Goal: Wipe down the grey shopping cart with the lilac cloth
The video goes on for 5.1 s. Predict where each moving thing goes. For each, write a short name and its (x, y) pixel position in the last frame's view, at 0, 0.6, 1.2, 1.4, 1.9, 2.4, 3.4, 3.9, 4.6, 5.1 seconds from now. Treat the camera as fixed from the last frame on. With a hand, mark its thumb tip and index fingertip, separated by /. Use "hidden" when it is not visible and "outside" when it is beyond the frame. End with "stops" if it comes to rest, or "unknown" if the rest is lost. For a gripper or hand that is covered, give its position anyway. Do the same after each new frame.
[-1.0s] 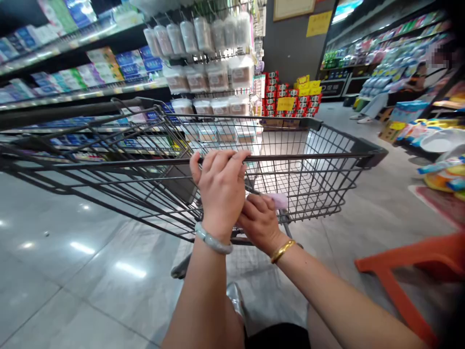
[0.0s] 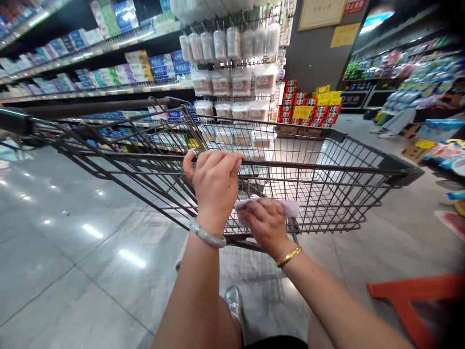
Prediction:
grey shopping cart: (232, 176) (232, 178) (242, 173) (244, 172) (253, 173) (255, 171) stops
lilac cloth: (263, 207) (279, 194) (285, 205) (306, 185) (329, 189) (324, 199) (315, 176) (316, 181) (395, 177) (358, 182)
left hand: (239, 158)/(244, 159) (242, 157)/(245, 161) (265, 158)/(269, 161) (266, 158)/(266, 163) (277, 158)/(275, 161) (302, 163)/(300, 164) (296, 163)/(297, 162) (298, 164)/(297, 163) (305, 163)/(302, 162) (302, 166)/(304, 158)
right hand: (243, 209)/(240, 208) (267, 197)/(267, 194) (291, 197)/(282, 197) (306, 188)/(300, 186) (334, 190)/(324, 187) (329, 200)/(321, 197) (321, 186)/(314, 172) (327, 183)/(319, 184) (398, 175)/(397, 165) (351, 180)/(344, 176)

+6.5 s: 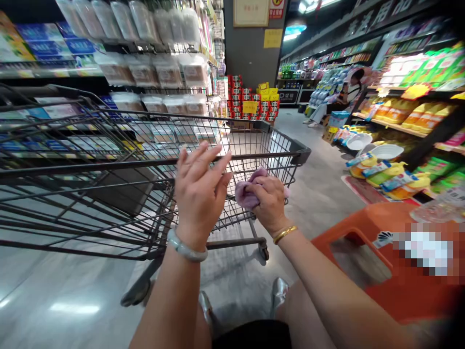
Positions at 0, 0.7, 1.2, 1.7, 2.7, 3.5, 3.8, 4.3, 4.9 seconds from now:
grey shopping cart: (169, 174) (171, 174) (171, 174) (171, 175) (170, 172) (190, 166) (211, 159) (213, 166) (210, 164)
lilac cloth: (252, 191) (236, 209) (221, 206) (231, 191) (212, 198) (232, 178) (242, 166) (246, 174) (209, 189)
left hand: (231, 173)/(232, 156) (200, 166)/(192, 150) unknown
right hand: (249, 191)/(243, 191) (226, 213)/(224, 212) (209, 214)/(205, 213) (213, 206)/(207, 206) (208, 199)/(200, 198) (233, 182)/(230, 172) (243, 175)/(241, 163) (238, 184)/(241, 176) (216, 192)/(217, 174)

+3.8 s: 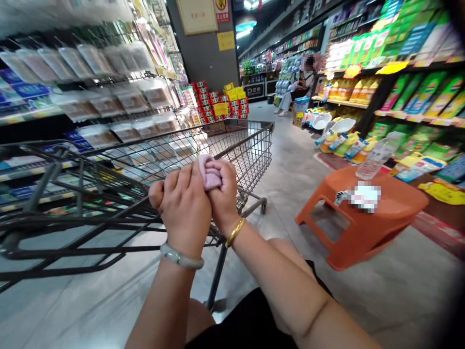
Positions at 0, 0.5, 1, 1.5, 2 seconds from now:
lilac cloth: (211, 174) (215, 179) (188, 196) (210, 195) (240, 184)
left hand: (204, 183)/(208, 157) (209, 182)/(205, 160) (163, 200)/(169, 188) (188, 199)/(189, 174) (229, 201)/(228, 173)
right hand: (214, 180)/(210, 171) (212, 187)/(212, 181) (195, 197)/(192, 184) (213, 202)/(209, 192) (232, 191)/(232, 182)

